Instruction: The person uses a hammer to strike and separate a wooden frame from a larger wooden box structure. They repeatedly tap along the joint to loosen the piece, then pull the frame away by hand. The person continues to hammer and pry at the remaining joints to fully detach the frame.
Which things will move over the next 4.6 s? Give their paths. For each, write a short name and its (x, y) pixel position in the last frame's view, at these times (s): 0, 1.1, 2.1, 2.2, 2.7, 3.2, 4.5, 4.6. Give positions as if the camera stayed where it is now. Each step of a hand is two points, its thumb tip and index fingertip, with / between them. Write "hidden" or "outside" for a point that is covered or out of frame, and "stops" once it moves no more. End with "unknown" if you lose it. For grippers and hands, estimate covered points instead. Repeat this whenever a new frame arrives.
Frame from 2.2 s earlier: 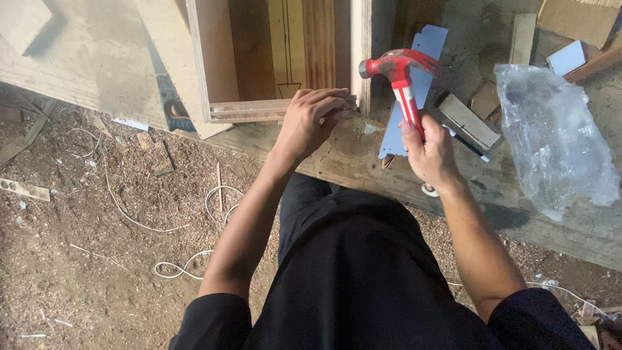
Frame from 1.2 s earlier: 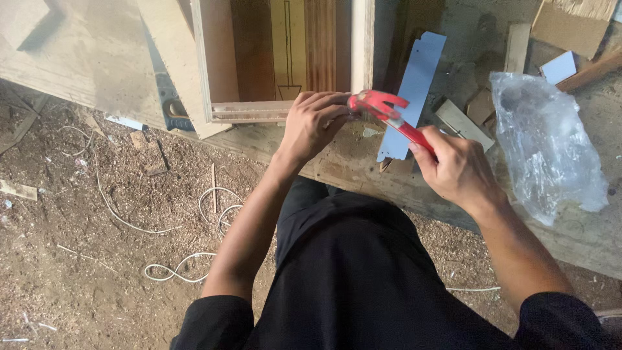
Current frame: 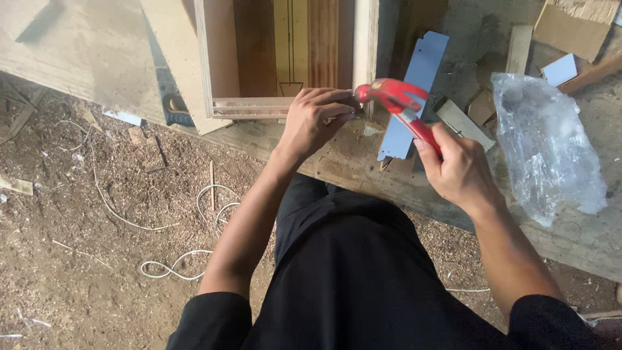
red claw hammer: (408, 119) (417, 100) (413, 102) (410, 101) (451, 105) (439, 100) (392, 118) (401, 116)
left hand: (347, 117)/(348, 111) (337, 119)/(325, 91) (338, 119)/(325, 92) (338, 119)/(324, 92) stops
right hand: (419, 141)/(426, 141) (429, 129)/(434, 114) (425, 130)/(430, 115) (427, 129)/(430, 113) (464, 128)/(471, 99) (450, 123)/(455, 112) (408, 142)/(412, 126) (420, 142)/(422, 126)

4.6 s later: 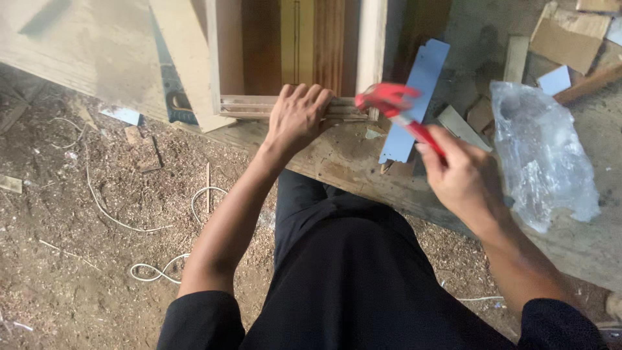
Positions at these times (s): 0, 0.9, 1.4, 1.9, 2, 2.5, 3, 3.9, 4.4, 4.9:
red claw hammer: (405, 121) (393, 113) (409, 107) (419, 89) (406, 98) (434, 78) (427, 98) (398, 118) (406, 107) (395, 117)
right hand: (423, 147)/(425, 131) (408, 137)/(414, 126) (421, 129)/(422, 119) (428, 104)/(432, 119) (423, 115)/(429, 124) (447, 95)/(451, 103) (443, 117)/(450, 108) (412, 137)/(422, 127) (419, 127)/(431, 116) (406, 134)/(417, 128)

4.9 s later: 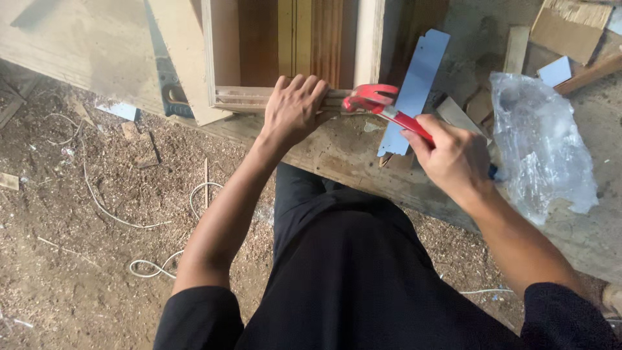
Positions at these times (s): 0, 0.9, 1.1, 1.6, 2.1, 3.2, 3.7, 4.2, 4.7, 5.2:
red claw hammer: (394, 115) (423, 106) (414, 108) (414, 109) (404, 115) (421, 108) (404, 118) (403, 120) (396, 121) (394, 120)
right hand: (404, 132)/(416, 126) (428, 121)/(428, 122) (423, 127)/(430, 126) (423, 123)/(428, 117) (416, 133)/(424, 125) (424, 126)/(433, 117) (413, 137)/(423, 129) (412, 134)/(421, 129) (400, 136)/(412, 130) (405, 136)/(416, 129)

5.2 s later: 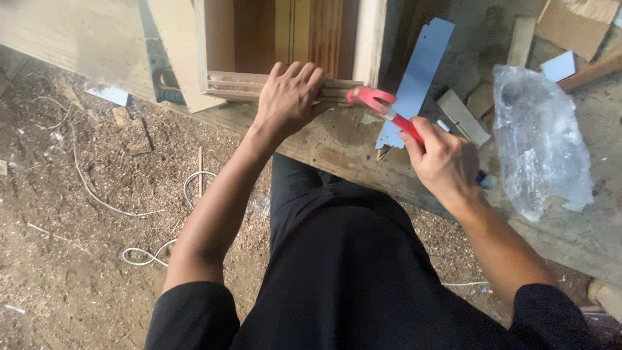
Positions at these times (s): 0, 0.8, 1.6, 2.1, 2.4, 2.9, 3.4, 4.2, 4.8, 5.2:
red claw hammer: (395, 118) (440, 115) (396, 118) (393, 122) (432, 96) (402, 81) (397, 77) (397, 84) (392, 86) (402, 97)
left hand: (337, 107)/(318, 84) (339, 110)/(321, 84) (339, 109)/(321, 83) (338, 110)/(319, 87) (340, 111)/(321, 84) (359, 112)/(344, 87) (364, 110)/(351, 84) (354, 112)/(350, 91) (351, 105)/(348, 88) (361, 114)/(351, 75)
right hand: (405, 134)/(416, 128) (437, 136)/(448, 124) (404, 134)/(416, 126) (405, 136)/(413, 127) (428, 118)/(436, 120) (393, 104)/(399, 107) (385, 98)/(394, 99) (369, 112)/(391, 100) (368, 109)/(387, 101) (390, 112)/(391, 110)

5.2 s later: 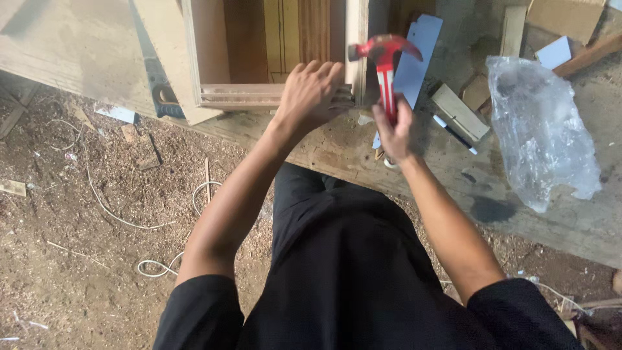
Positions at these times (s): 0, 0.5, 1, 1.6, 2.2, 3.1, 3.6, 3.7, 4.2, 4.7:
red claw hammer: (387, 89) (382, 140) (398, 129) (388, 102) (380, 118) (389, 104) (393, 99) (380, 107) (394, 108) (385, 117)
left hand: (348, 108)/(334, 71) (296, 101)/(291, 78) (285, 86)/(269, 49) (279, 90)/(267, 73) (282, 89)/(272, 73) (282, 83)/(270, 67) (284, 84)/(270, 67) (284, 82)/(271, 66) (302, 73)/(294, 64) (301, 67)/(295, 68)
right hand: (376, 104)/(377, 103) (388, 147)/(393, 140) (388, 140)/(398, 125) (382, 115)/(390, 100) (374, 116)/(387, 111) (380, 125)/(390, 120) (383, 121)/(393, 113) (374, 114)/(385, 102) (387, 118)/(393, 101) (379, 126)/(384, 113)

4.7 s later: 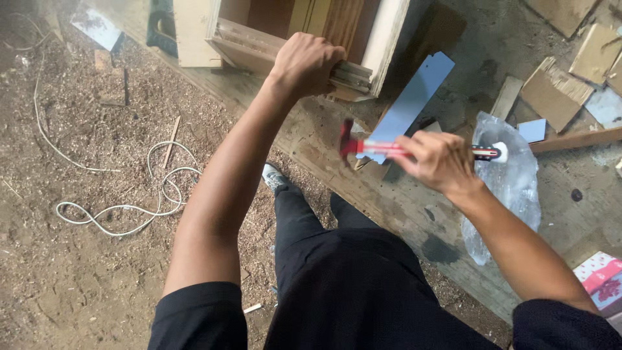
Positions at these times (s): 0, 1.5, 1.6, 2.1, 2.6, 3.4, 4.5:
red claw hammer: (400, 150) (409, 137) (401, 142) (388, 139) (403, 147) (366, 165) (378, 152)
open wooden box: (309, 35) (309, 34) (308, 34) (313, 30) (280, 29) outside outside
left hand: (335, 67)/(328, 65) (334, 66)/(332, 60) (332, 67)/(330, 60) (339, 88)/(337, 42) (335, 75)/(319, 58) (317, 101)/(320, 78) (329, 107)/(318, 82)
right hand: (391, 156)/(400, 146) (393, 152)/(406, 143) (392, 147)/(408, 139) (392, 158)/(389, 165) (410, 151)/(385, 159) (373, 171)/(351, 179) (370, 168)/(372, 171)

